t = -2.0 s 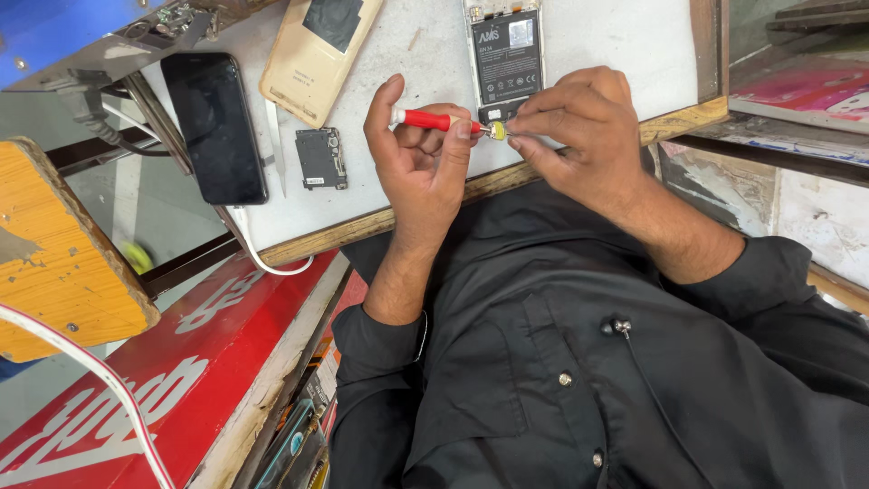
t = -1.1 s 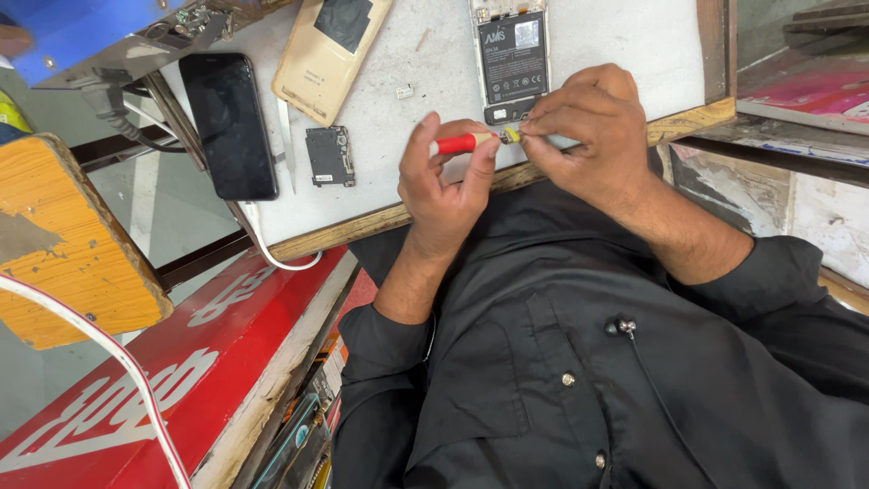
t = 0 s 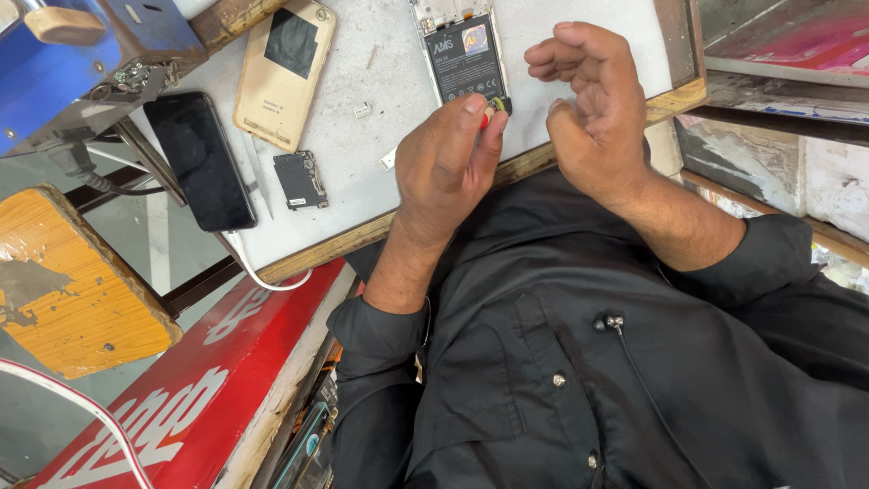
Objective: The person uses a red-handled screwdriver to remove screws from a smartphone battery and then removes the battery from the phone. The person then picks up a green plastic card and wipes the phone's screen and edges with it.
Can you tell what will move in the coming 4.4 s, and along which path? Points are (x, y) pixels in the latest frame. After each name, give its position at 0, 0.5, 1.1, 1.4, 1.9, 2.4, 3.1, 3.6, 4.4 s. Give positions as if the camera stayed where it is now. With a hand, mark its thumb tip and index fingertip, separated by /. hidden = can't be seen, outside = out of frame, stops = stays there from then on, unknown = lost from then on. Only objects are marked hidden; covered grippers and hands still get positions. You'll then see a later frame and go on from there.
red-handled screwdriver: (486, 115) hidden hidden hidden (526, 96) (531, 95) hidden hidden hidden
left hand: (506, 114)/(475, 98) (513, 94)/(552, 52) (525, 109)/(558, 66) (529, 118)/(557, 77) (536, 114)/(565, 82) (547, 98)/(587, 69) (532, 111)/(570, 70) (523, 91)/(567, 44) (522, 88)/(558, 41)
right hand: (565, 106)/(562, 40) (558, 99)/(564, 27) (542, 139)/(547, 108) (546, 136)/(538, 103) (544, 131)/(538, 102) (547, 129)/(542, 101) (543, 116)/(537, 89) (531, 107)/(531, 89) (531, 110)/(528, 85)

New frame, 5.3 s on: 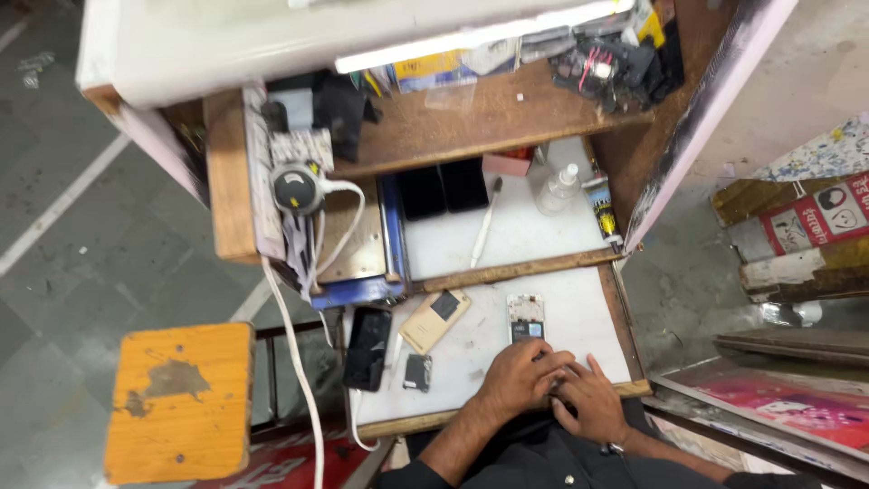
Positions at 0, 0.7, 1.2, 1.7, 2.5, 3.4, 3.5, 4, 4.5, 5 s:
red-handled screwdriver: hidden (461, 363) (419, 380) (437, 330) (438, 321) (469, 366) (470, 365) (479, 371) (504, 384) (511, 382)
left hand: (559, 376)/(570, 359) (469, 369)/(454, 342) (427, 385)/(425, 373) (450, 332)/(408, 303) (451, 325)/(413, 302) (484, 374)/(438, 341) (485, 373)/(440, 341) (492, 380)/(455, 348) (511, 385)/(494, 373) (517, 385)/(506, 371)
right hand: (553, 402)/(547, 381) (552, 390)/(558, 388) (552, 388)/(564, 393) (559, 376)/(568, 387) (569, 385)/(574, 391) (513, 392)/(513, 374) (513, 390)/(514, 375) (514, 387)/(517, 381) (518, 389)/(519, 380) (520, 389)/(523, 382)

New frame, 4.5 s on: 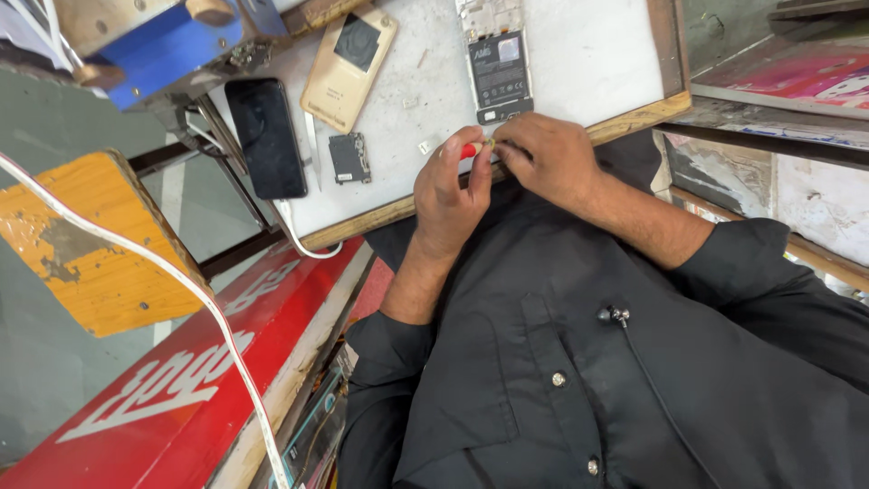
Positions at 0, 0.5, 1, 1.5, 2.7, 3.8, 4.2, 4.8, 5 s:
red-handled screwdriver: (472, 149) (481, 146) (445, 126) (467, 130) hidden hidden (506, 116) stops
left hand: (486, 147)/(452, 139) (494, 146)/(468, 133) (463, 126)/(426, 113) (483, 131)/(449, 112) (505, 134)/(532, 101) (510, 137)/(543, 103) (516, 130)/(541, 99) (506, 128)/(540, 100) (519, 130)/(541, 100)
right hand: (500, 148)/(500, 136) (503, 147)/(504, 137) (522, 132)/(517, 115) (563, 105)/(559, 99) (571, 93)/(561, 93) (559, 94)/(549, 96) (556, 95)/(547, 93) (552, 97)/(541, 95) (553, 99)/(542, 99)

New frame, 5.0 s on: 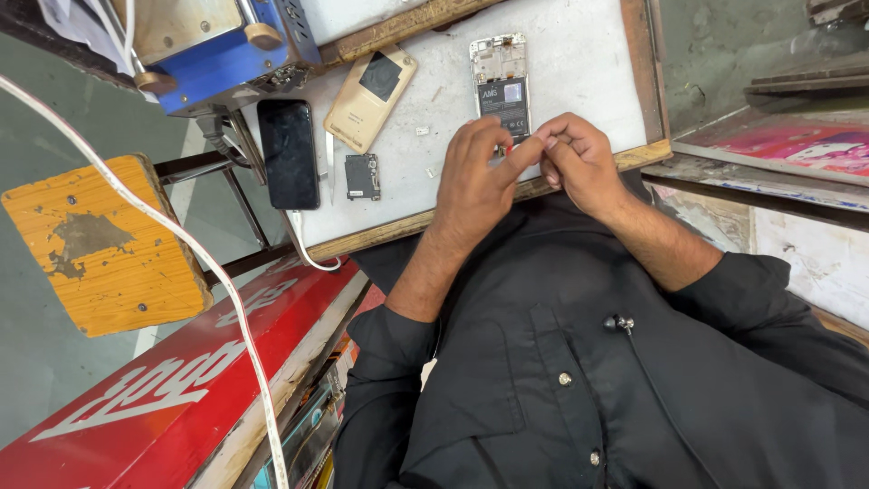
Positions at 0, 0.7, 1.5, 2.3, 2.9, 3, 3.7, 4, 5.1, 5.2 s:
red-handled screwdriver: (506, 149) (512, 161) (503, 157) (410, 143) (401, 135) (399, 136) (461, 147) (475, 149) (469, 158) (450, 158)
left hand: (518, 165)/(539, 138) (522, 170)/(550, 156) (504, 166)/(535, 145) (428, 141)/(385, 111) (413, 132)/(370, 106) (413, 136)/(368, 110) (471, 151)/(420, 113) (488, 155)/(441, 115) (485, 161)/(456, 142) (464, 159)/(432, 140)
right hand: (550, 141)/(540, 141) (553, 148)/(542, 146) (554, 145)/(543, 132) (544, 141)/(526, 120) (543, 141)/(528, 125) (544, 143)/(530, 131) (530, 161)/(524, 144) (525, 167)/(527, 155) (535, 165)/(532, 119) (541, 150)/(532, 119)

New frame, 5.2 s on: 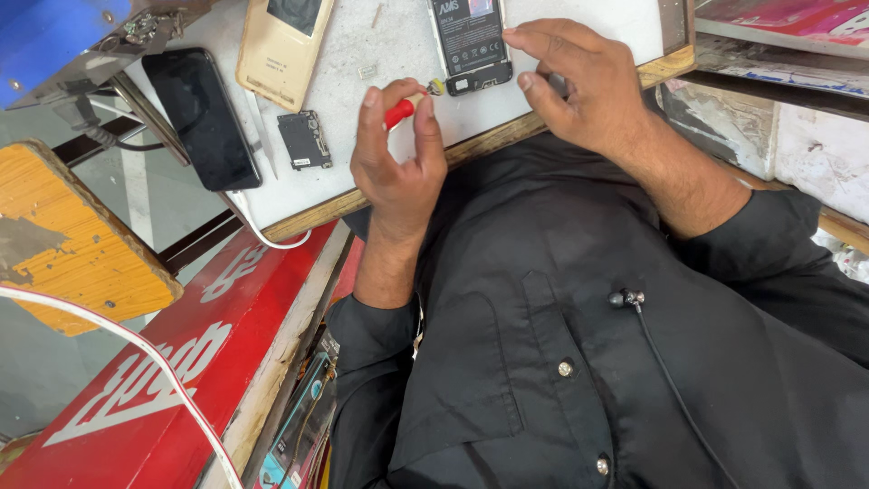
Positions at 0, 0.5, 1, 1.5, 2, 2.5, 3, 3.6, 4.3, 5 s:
red-handled screwdriver: (406, 107) (413, 107) (416, 99) (440, 92) (466, 84) hidden hidden hidden hidden hidden
left hand: (427, 101)/(376, 92) (431, 100)/(387, 88) (434, 97)/(396, 82) (460, 116)/(489, 76) (466, 105)/(501, 56) (461, 84)/(490, 40) (458, 88)/(471, 50) (457, 79)/(478, 42) (459, 85)/(471, 46) (460, 85)/(486, 46)
right hand: (525, 71)/(510, 32) (546, 62)/(510, 36) (548, 65)/(511, 41) (550, 67)/(516, 45) (554, 58)/(515, 38) stops

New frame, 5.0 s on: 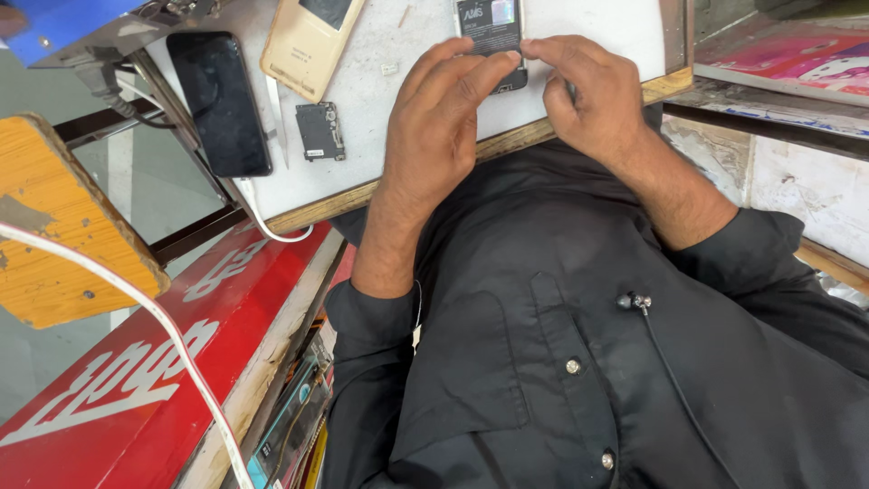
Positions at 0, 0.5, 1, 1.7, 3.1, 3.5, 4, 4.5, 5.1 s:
left hand: (476, 89)/(507, 50) (464, 96)/(490, 62) (473, 90)/(483, 52) (477, 97)/(491, 54) (184, 22)/(170, 11) (197, 18)/(174, 17) (183, 18)/(146, 10) (190, 22)/(150, 16) (177, 23)/(150, 19)
right hand: (561, 72)/(534, 47) (555, 70)/(533, 39) (558, 70)/(529, 39) (558, 70)/(530, 47) (562, 72)/(529, 61) stops

